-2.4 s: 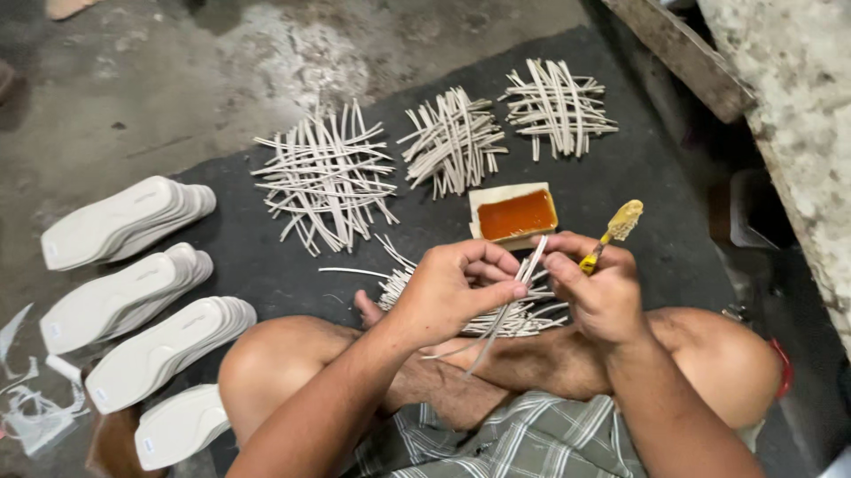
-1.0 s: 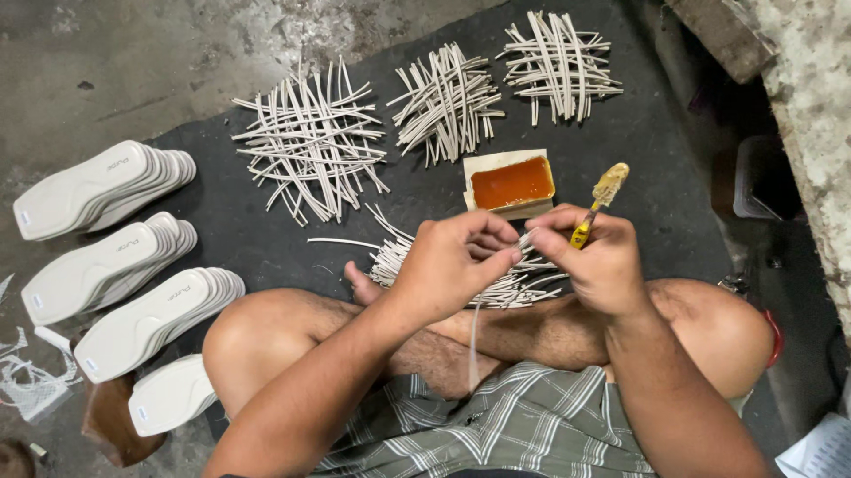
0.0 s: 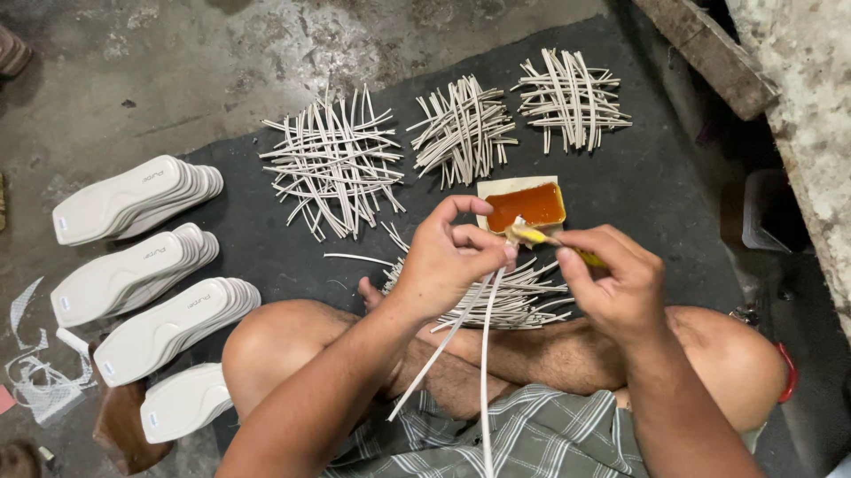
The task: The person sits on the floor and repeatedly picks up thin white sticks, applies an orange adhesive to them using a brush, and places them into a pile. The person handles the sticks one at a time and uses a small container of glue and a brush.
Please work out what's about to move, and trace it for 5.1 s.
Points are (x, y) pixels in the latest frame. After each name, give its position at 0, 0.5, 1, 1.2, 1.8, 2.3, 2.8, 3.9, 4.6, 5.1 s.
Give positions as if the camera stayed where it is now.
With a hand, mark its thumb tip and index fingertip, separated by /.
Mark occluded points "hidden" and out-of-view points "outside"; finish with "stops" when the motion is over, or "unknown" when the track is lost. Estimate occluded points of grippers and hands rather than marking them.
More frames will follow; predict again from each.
yellow glue brush: (553, 243) (508, 253) (548, 229) (551, 233) (565, 218) (569, 234) (583, 204) (568, 202) (560, 199) (520, 233)
bunch of thin white sticks: (479, 312) (479, 244) (471, 189) (458, 223) (471, 311) (463, 317) (428, 247) (298, 182) hidden hidden
left hand: (508, 249)/(488, 211) (449, 180)/(426, 169) (493, 231)/(485, 223) (505, 259)/(515, 249) (512, 250)/(519, 232) (511, 254)/(520, 238) (434, 165)/(432, 154) (277, 164)/(282, 167) (418, 228)/(418, 226) (468, 267)/(474, 253)
right hand: (567, 246)/(565, 232) (489, 271)/(476, 271) (523, 252)/(518, 260) (530, 257)/(529, 268) (573, 228)/(573, 210) (583, 236)/(581, 222) (585, 209)/(586, 194) (571, 207)/(573, 197) (564, 204)/(565, 193) (504, 255)/(499, 241)

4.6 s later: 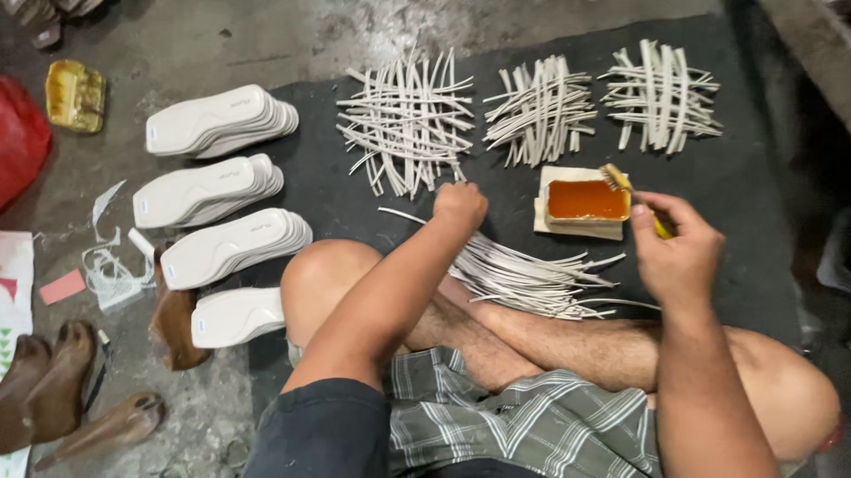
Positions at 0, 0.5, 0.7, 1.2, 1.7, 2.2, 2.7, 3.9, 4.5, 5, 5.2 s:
yellow glue brush: (637, 200) (586, 227) (580, 247) (595, 269) (598, 243) (590, 245) (640, 230) (606, 216) (612, 210) (553, 244) (552, 246)
bunch of thin white sticks: hidden hidden (550, 256) (544, 282) (557, 241) (552, 245) (522, 327) (494, 306) (493, 299) (533, 232) (525, 222)
left hand: (474, 208)/(474, 207) (529, 248)/(538, 236) (546, 258)/(551, 244) (500, 275)/(500, 264) (556, 229)/(559, 216) (551, 219)/(554, 203) (574, 261)/(569, 253) (558, 247)/(560, 237) (556, 240)/(560, 228) (523, 165)/(518, 159) (511, 146)/(504, 140)
right hand: (640, 206)/(643, 196) (566, 245)/(563, 231) (558, 262)/(554, 254) (584, 288)/(579, 290) (564, 256)/(564, 249) (554, 266)/(553, 260) (591, 262)/(579, 252) (621, 229)/(624, 214) (628, 226)/(628, 209) (535, 258)/(528, 265) (528, 264)/(526, 264)

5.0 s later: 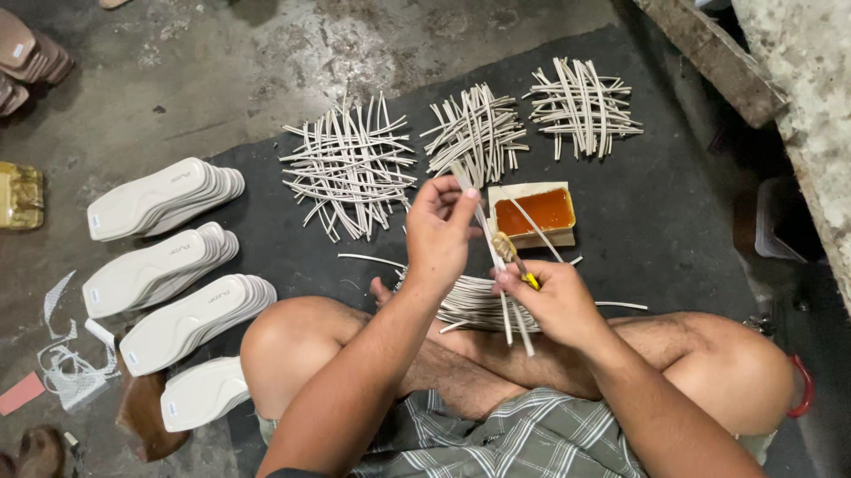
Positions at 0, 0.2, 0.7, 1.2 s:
yellow glue brush: (516, 263) (515, 265) (515, 264) (529, 246)
bunch of thin white sticks: (495, 255) (485, 247) (479, 229) (455, 210)
left hand: (473, 193)/(467, 187) (458, 176)/(450, 171) (461, 174)/(453, 165) (413, 157)/(410, 152)
right hand: (500, 280)/(496, 286) (496, 287)/(494, 286) (501, 276)/(490, 277) (515, 266)/(501, 276)

